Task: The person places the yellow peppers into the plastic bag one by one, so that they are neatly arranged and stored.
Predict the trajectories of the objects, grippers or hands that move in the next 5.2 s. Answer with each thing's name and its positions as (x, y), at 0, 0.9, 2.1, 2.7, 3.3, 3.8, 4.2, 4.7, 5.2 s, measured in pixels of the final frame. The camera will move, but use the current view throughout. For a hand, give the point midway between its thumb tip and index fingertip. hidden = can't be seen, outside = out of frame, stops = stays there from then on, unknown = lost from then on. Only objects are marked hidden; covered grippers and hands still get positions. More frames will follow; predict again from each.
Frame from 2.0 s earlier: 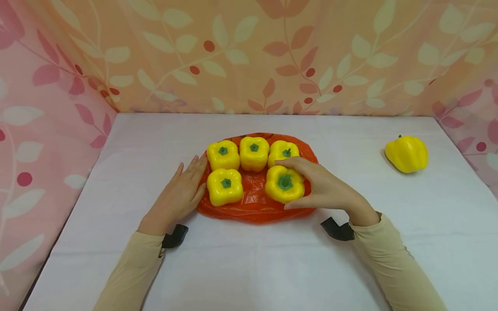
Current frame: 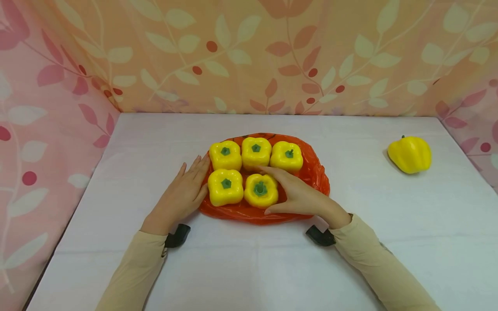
right hand: (261, 191) (266, 187) (277, 182) (314, 171) (352, 154) (368, 150) (383, 146) (398, 144) (416, 137)

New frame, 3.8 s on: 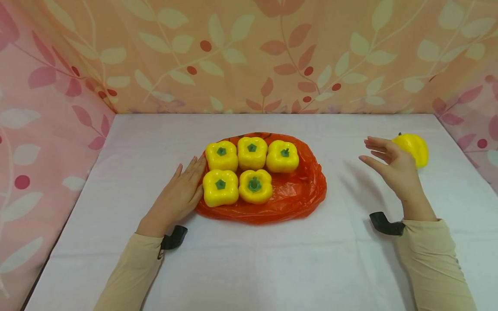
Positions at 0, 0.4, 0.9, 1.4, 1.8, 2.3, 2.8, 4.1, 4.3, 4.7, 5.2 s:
yellow bell pepper: (408, 150) (408, 150) (408, 150) (408, 150) (408, 150) (408, 153) (404, 155) (377, 155) (372, 154) (359, 155) (344, 157)
right hand: (364, 149) (379, 144) (394, 142) (412, 134) (417, 127) (413, 135) (410, 139) (384, 144) (381, 145) (367, 149) (351, 153)

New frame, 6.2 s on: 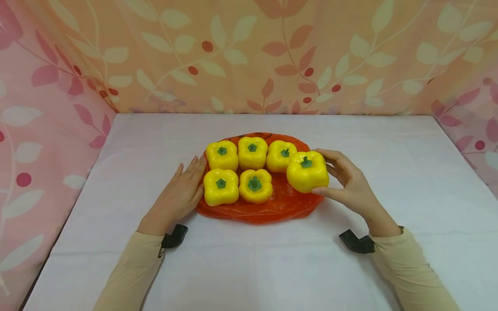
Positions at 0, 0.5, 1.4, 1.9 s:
yellow bell pepper: (307, 171) (292, 180) stops
right hand: (315, 171) (298, 181) (295, 184) (297, 186)

